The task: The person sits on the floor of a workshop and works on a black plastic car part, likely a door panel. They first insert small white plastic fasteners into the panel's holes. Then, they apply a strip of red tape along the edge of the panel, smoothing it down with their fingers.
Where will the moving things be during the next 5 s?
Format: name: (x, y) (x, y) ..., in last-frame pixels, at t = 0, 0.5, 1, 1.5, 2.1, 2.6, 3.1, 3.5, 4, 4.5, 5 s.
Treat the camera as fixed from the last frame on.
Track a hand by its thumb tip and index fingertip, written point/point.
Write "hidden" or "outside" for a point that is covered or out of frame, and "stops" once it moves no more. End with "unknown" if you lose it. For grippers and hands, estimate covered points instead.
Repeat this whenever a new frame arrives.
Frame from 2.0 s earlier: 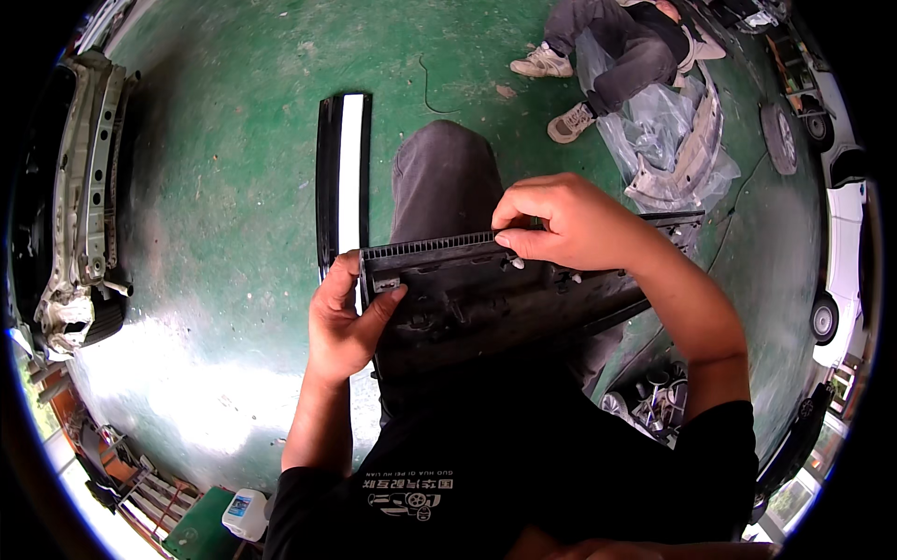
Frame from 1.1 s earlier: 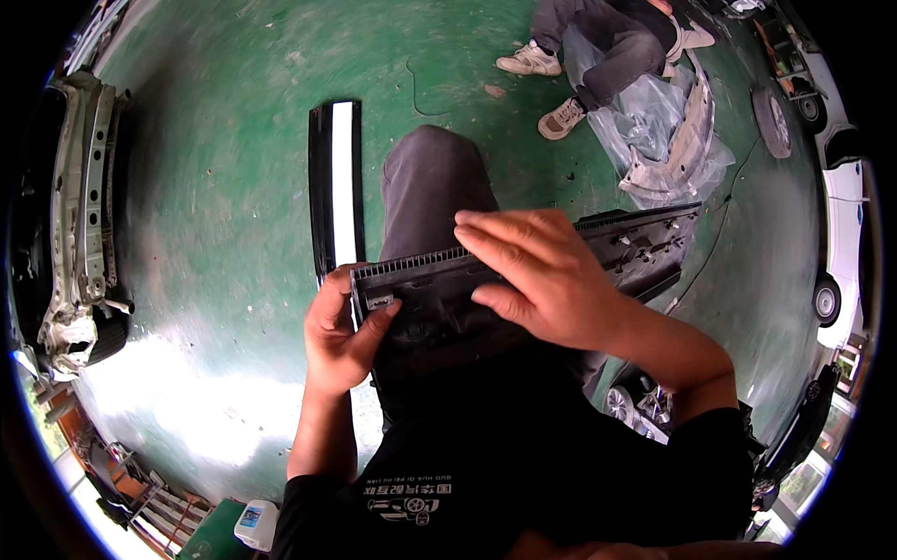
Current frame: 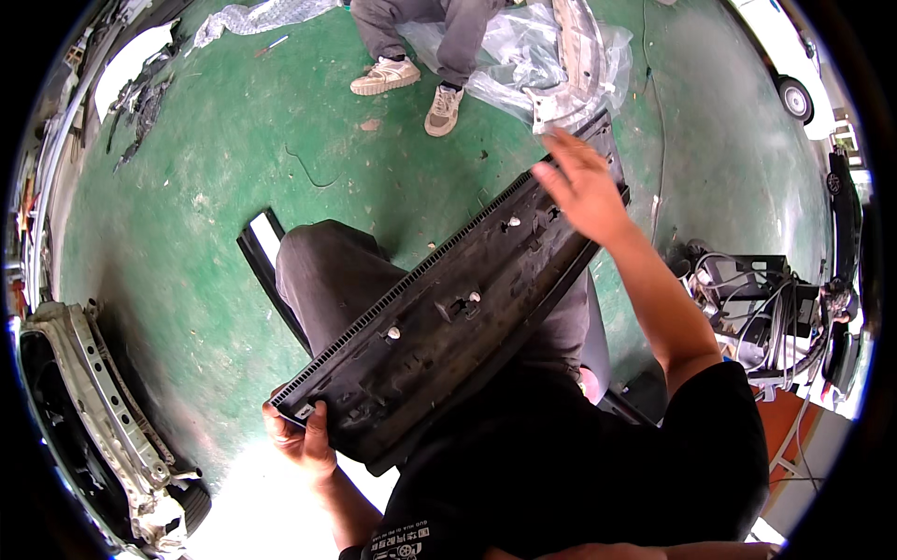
black plastic car door trim panel: (469, 297) (469, 298) (466, 300) (464, 300) (464, 300) (467, 299) (465, 315) (467, 305) (465, 280) stops
left hand: (321, 408)/(291, 392) (312, 410)/(284, 396) (313, 408)/(279, 391) (314, 408)/(278, 389) (315, 407)/(279, 389) (313, 404)/(285, 386) (336, 394)/(311, 385) (340, 399)/(309, 380) (299, 398)/(275, 383) (293, 397)/(266, 379) (242, 401)/(225, 370)
right hand: (530, 183)/(539, 150) (482, 224)/(473, 216) (479, 238)/(473, 230) (495, 219)/(494, 209) (489, 227)/(484, 221) (511, 213)/(512, 202) (513, 222)/(512, 218) (355, 440)/(293, 395) (534, 202)/(538, 149) (604, 115)/(606, 118) (629, 117)/(618, 123)

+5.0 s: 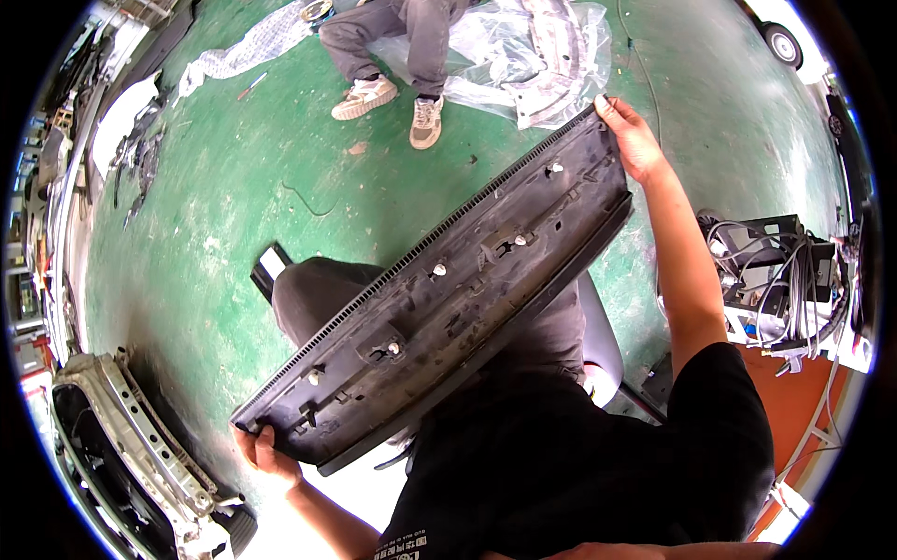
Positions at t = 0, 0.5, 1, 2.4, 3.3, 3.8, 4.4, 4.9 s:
black plastic car door trim panel: (448, 297) (490, 340) (446, 355) (440, 330) stops
roll of red tape: (596, 382) (596, 382) (596, 382) (585, 375) (630, 386) (474, 373) (251, 383) (231, 397)
left hand: (261, 430)/(244, 404) (199, 521)/(222, 496) (240, 428)/(232, 415) (205, 348)/(208, 330) (226, 353)/(228, 329) (307, 383)/(291, 331) (302, 338)/(290, 326) (314, 337)/(288, 322)
right hand: (598, 98)/(589, 107) (719, 127)/(690, 157) (670, 115)/(651, 138) (573, 374)/(576, 354) (635, 372)/(644, 365) (569, 298)/(550, 236) (363, 323)/(330, 289) (351, 378)/(317, 298)

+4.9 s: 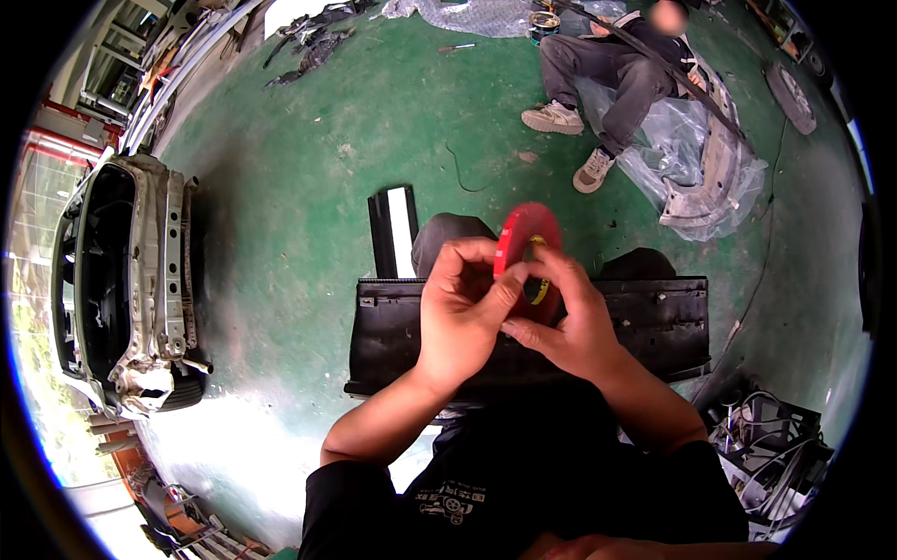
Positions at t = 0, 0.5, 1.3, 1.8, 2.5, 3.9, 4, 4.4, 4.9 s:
black plastic car door trim panel: (533, 347) (533, 347) (533, 347) (523, 361) (521, 370) (519, 365) (520, 365) (522, 365) (535, 353)
roll of red tape: (530, 262) (521, 261) (415, 275) (405, 278) (387, 227) (387, 220) (389, 222) (382, 220) (338, 270)
left hand: (515, 272)/(502, 248) (519, 286)/(518, 265) (392, 247)/(388, 241) (364, 284)/(362, 278) (363, 271)/(366, 271) (361, 263)/(363, 260) (357, 263)/(365, 261) (366, 262)/(382, 269) (345, 292)/(361, 292)
right hand: (504, 325)/(532, 245) (537, 324)/(536, 271) (480, 271)/(460, 242) (397, 264)/(425, 281) (383, 241)/(410, 252) (379, 231)/(408, 243) (379, 231)/(408, 243) (380, 231)/(408, 247) (451, 304)/(464, 295)

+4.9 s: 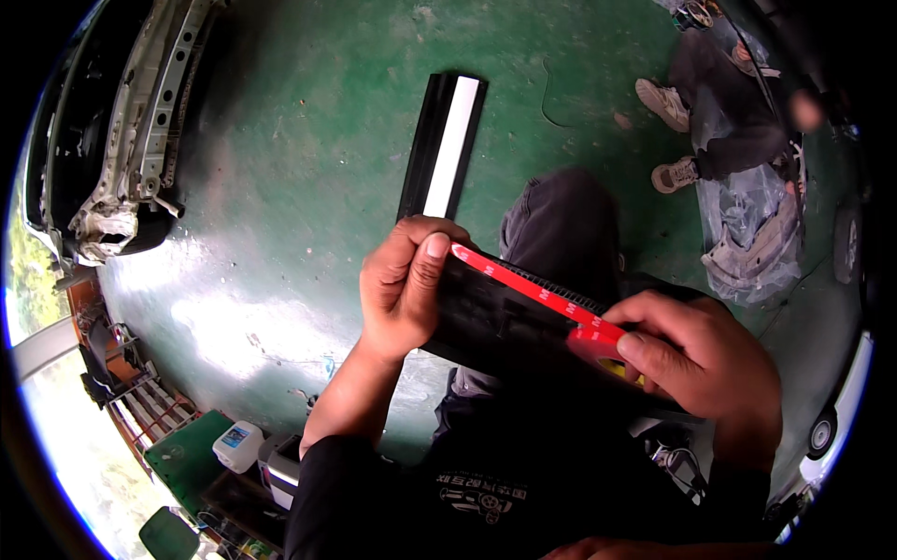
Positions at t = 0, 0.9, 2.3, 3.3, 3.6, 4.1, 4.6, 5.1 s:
black plastic car door trim panel: (568, 343) (568, 395) (602, 404) (598, 399) (597, 394) (633, 402) (580, 388) (568, 385)
roll of red tape: (619, 358) (632, 441) (630, 444) (624, 437) (621, 434) (633, 446) (700, 434) (691, 439)
left hand: (438, 235)/(456, 239) (423, 390)/(426, 368) (491, 413)/(491, 388) (556, 418)/(563, 408) (574, 417)/(584, 411) (585, 414)/(605, 405) (528, 392)/(542, 385) (532, 397)/(539, 390)
right hand: (614, 351)/(616, 330) (639, 432)/(655, 405) (631, 429)/(647, 415) (624, 426)/(641, 432) (622, 426)/(639, 432) (628, 445)/(650, 421) (695, 421)/(721, 377) (696, 411)/(705, 395)

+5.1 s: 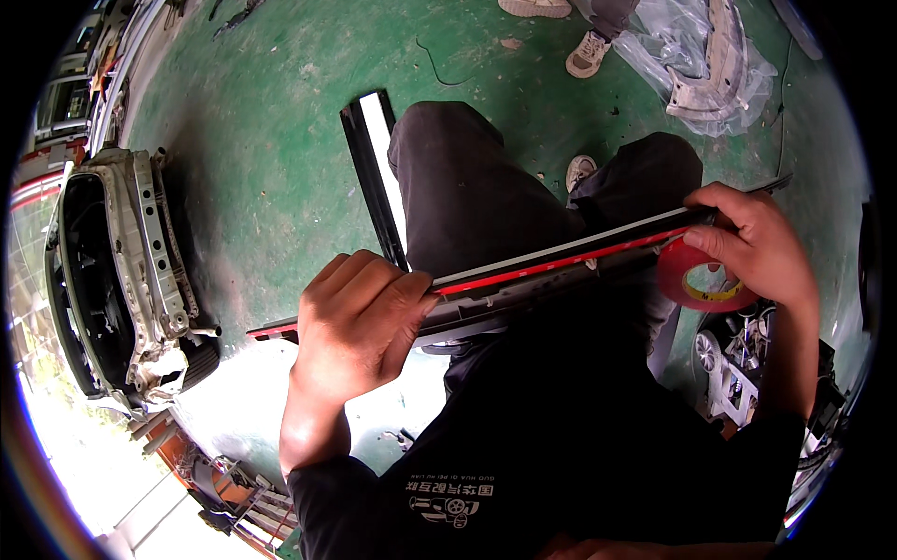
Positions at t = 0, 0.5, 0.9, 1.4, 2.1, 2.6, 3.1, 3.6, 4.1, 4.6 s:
black plastic car door trim panel: (512, 283) (517, 281) (521, 283) (529, 286) (566, 279) (575, 271) (590, 262) (626, 267) (594, 278) (583, 273)
roll of red tape: (708, 273) (705, 279) (705, 282) (705, 286) (706, 285) (709, 287) (706, 289) (723, 290) (786, 247) (774, 257)
left hand: (430, 299)/(418, 286) (445, 298)/(424, 289) (451, 295)/(427, 290) (473, 289)/(460, 285) (520, 271)/(518, 263) (571, 254)/(570, 250) (630, 248)/(629, 244) (627, 267)/(626, 262) (587, 272)/(586, 263) (589, 267)/(586, 257)
right hand: (688, 236)/(692, 213) (687, 233)/(688, 219) (688, 237)/(687, 222) (688, 240)/(687, 228) (683, 239)/(685, 233) (685, 242)/(685, 233) (685, 248)/(683, 238) (711, 280)/(713, 224) (769, 226)/(785, 168) (758, 212)/(769, 185)

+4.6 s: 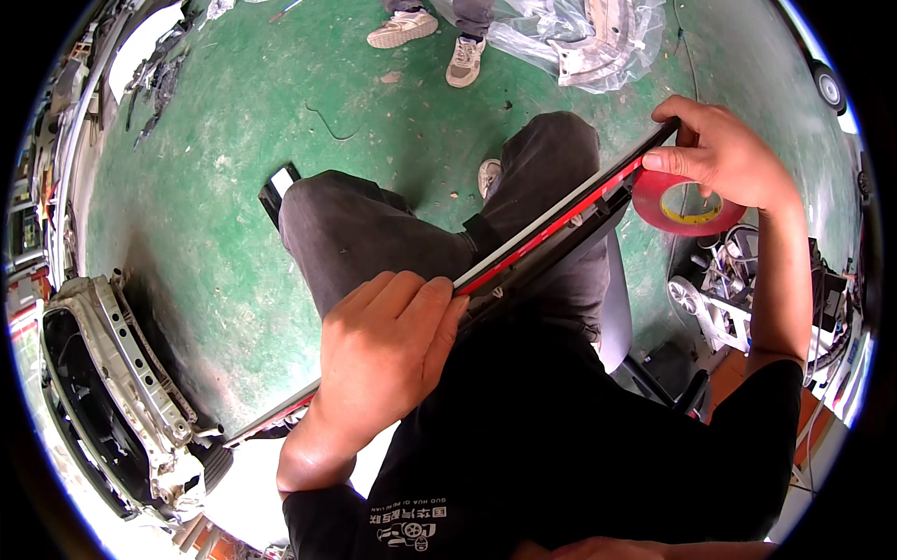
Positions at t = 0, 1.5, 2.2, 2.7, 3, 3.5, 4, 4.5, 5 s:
black plastic car door trim panel: (451, 305) (473, 286) (501, 273) (516, 266) (517, 275) (512, 286) (508, 280) (508, 280) (517, 276)
roll of red tape: (688, 197) (688, 199) (693, 206) (687, 218) (660, 236) (697, 228) (697, 222) (693, 226) (694, 229)
left hand: (451, 300)/(442, 292) (478, 261)/(465, 267) (533, 240)/(504, 265) (582, 211)/(549, 237) (596, 220)/(573, 232) (583, 244)/(566, 244) (575, 226)/(560, 231) (579, 216)/(553, 235) (601, 210)/(560, 232)
right hand: (646, 159)/(660, 121) (646, 156)/(673, 143) (652, 165)/(680, 147) (645, 180)/(680, 156) (626, 226)/(656, 171) (666, 226)/(671, 153) (655, 190)/(667, 179) (652, 183)/(675, 186) (655, 184)/(678, 189)

